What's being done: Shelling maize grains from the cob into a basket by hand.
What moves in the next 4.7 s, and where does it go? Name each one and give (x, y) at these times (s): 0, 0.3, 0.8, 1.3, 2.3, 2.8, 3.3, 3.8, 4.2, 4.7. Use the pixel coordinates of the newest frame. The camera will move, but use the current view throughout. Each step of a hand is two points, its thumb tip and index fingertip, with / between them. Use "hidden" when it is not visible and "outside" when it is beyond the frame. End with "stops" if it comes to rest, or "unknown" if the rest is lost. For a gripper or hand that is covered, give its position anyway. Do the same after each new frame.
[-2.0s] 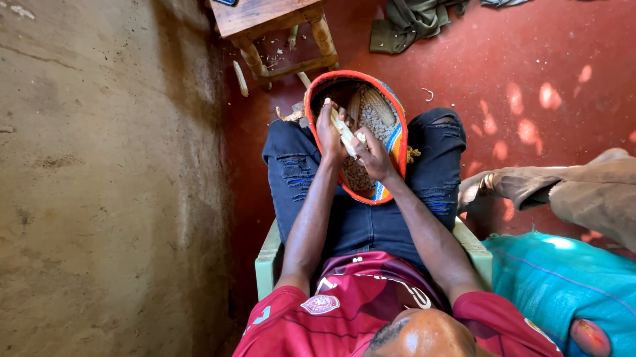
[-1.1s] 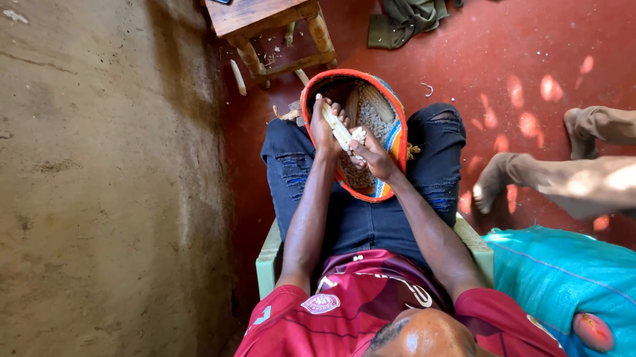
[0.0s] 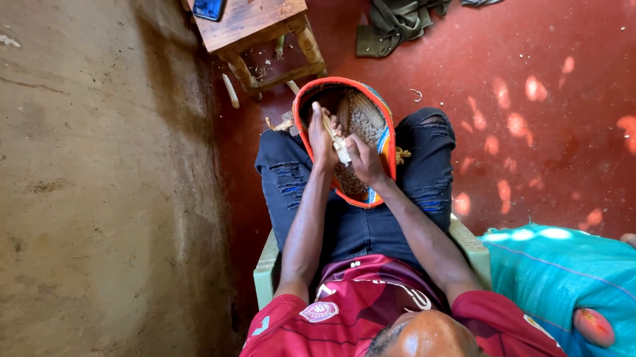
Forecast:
left hand: (315, 105)/(327, 113) (319, 108)/(331, 115) (321, 113)/(332, 125) (331, 112)/(337, 123) (321, 113)/(345, 123) (330, 113)/(353, 114) (325, 114)/(344, 122) (328, 105)/(331, 116) (341, 119)/(335, 143) (330, 115)/(335, 126)
right hand: (348, 140)/(345, 150) (335, 143)/(339, 139) (335, 146)/(333, 129) (334, 144)/(336, 130) (331, 132)/(330, 124) (329, 127)/(330, 117) (340, 132)/(337, 124) (352, 160)/(347, 134) (332, 171)/(335, 162) (348, 150)/(350, 136)

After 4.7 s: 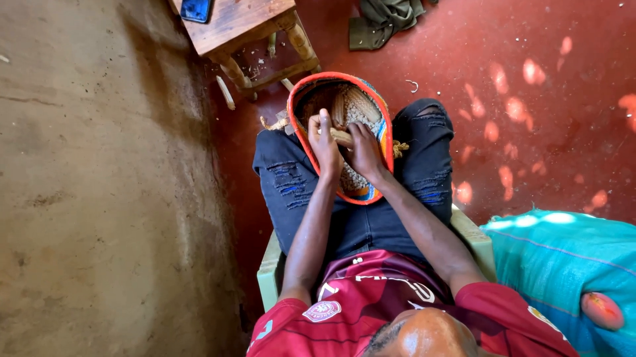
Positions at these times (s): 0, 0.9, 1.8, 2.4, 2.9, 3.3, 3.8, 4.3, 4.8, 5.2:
partly shelled maize cob: (340, 137) (355, 139) (497, 141) (464, 134) hidden hidden hidden hidden hidden hidden
striped woven basket with orange rim: (340, 137) (340, 137) (343, 124) (325, 119) (331, 115) (338, 122) (352, 124) (344, 128) (354, 127) (354, 131)
pale maize cob: hidden hidden (306, 102) (306, 102) (306, 102) (306, 102) (306, 102) (306, 102) (336, 119) (352, 128)
left hand: (323, 113)/(329, 124) (342, 124)/(350, 110) (358, 176)/(363, 175) (367, 177)/(360, 171) (318, 136)/(293, 130) (320, 141)/(307, 125) (306, 152)/(296, 129) (309, 151)/(300, 136) (307, 148)/(296, 133) (311, 152)/(301, 135)
right hand: (344, 147)/(345, 132) (356, 149)/(351, 158) (498, 141)/(493, 141) (464, 131)/(462, 137) outside (369, 112)/(374, 80) (402, 111)/(406, 86) (335, 122)/(338, 120) (365, 154)/(352, 136) (350, 119)/(376, 85)

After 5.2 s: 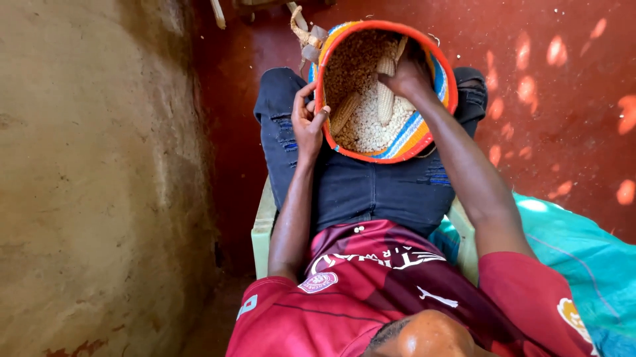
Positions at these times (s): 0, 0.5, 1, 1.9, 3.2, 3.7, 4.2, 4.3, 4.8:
full white maize cob: (344, 113) hidden hidden (349, 114) (504, 173) (513, 190) (501, 194) (488, 190) (477, 189)
pale maize cob: (386, 89) (365, 90) (362, 52) stops
left hand: (328, 106)/(319, 83) (331, 105)/(319, 82) (328, 105)/(314, 80) (323, 102)/(312, 82) (373, 87)/(384, 84) (375, 93)/(384, 84) (376, 93)/(381, 85) (372, 90)/(378, 86) (372, 76)/(385, 86)
right hand: (372, 71)/(412, 33) (349, 70)/(362, 48) (350, 130)/(346, 117) (339, 60)/(335, 66) (370, 132)/(365, 134) (372, 134)/(365, 137) (368, 136)/(361, 139) (363, 136)/(358, 137) (378, 117)/(359, 124)

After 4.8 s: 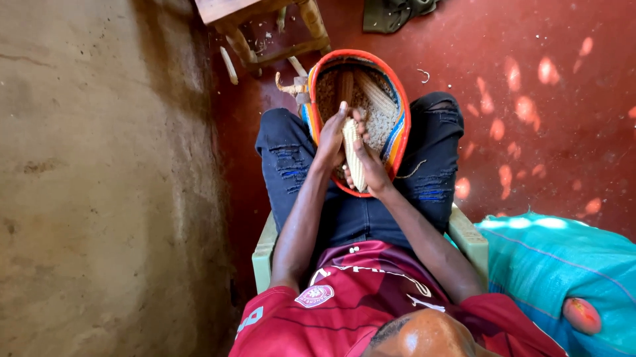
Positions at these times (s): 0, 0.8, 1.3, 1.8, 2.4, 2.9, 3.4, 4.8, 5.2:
full white maize cob: (354, 154) (357, 157) (355, 155) (353, 154) (355, 145) (359, 147) (357, 152) (350, 140) (354, 149)
left hand: (347, 107)/(361, 114) (349, 117)/(357, 117) (346, 115)/(357, 118) (342, 112)/(362, 122) (347, 125)/(357, 123) (369, 150)/(359, 131) (373, 159)/(350, 122) (341, 117)/(348, 105) (345, 115)/(351, 109)
right hand: (358, 141)/(345, 150) (366, 139)/(345, 162) (360, 140)/(345, 156) (355, 141)/(347, 139) (355, 110)/(352, 110) (348, 117)/(350, 112) (355, 110)/(343, 119) (349, 147)/(348, 139) (354, 148)/(348, 154)

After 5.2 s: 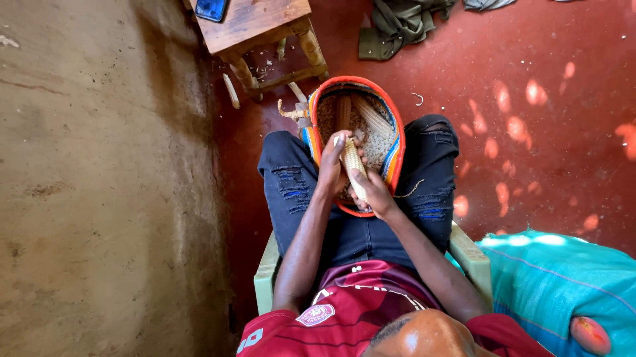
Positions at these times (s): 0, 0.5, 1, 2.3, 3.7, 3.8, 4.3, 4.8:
full white maize cob: (354, 169) (358, 162) (358, 165) (360, 169) (363, 181) (360, 181) (361, 166) (360, 163)
left hand: (345, 137)/(350, 131) (354, 142)/(350, 128) (350, 144)/(350, 128) (349, 141)/(355, 131) (357, 143)/(371, 140) (352, 143)/(366, 135) (343, 141)/(352, 132) (345, 145)/(355, 139)
right hand: (354, 169)/(349, 173) (355, 165)/(352, 168) (355, 167)/(354, 166) (354, 169)/(352, 166) (357, 151)/(352, 144) (354, 152)/(351, 144) (351, 139)/(351, 134) (347, 146)/(352, 133)

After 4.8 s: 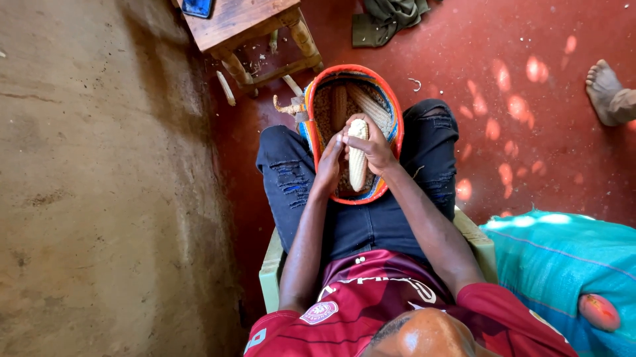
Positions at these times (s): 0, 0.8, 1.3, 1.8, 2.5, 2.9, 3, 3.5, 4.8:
full white maize cob: (358, 154) (352, 154) (350, 152) (355, 165) (351, 159) (347, 163) (349, 163) (350, 156) (348, 164)
left hand: (341, 136)/(351, 130) (368, 154)/(341, 125) (353, 142)/(339, 121) (353, 140)/(355, 125) (346, 140)/(347, 120) (339, 134)/(346, 118) (344, 143)/(346, 121) (347, 138)/(343, 120) (340, 134)/(348, 126)
right hand: (344, 137)/(348, 123) (351, 119)/(342, 118) (358, 113)/(339, 113) (343, 168)/(345, 160) (338, 164)/(344, 153) (339, 166)/(342, 149) (342, 165)/(341, 148) (343, 160)/(350, 142) (344, 159)/(342, 146)

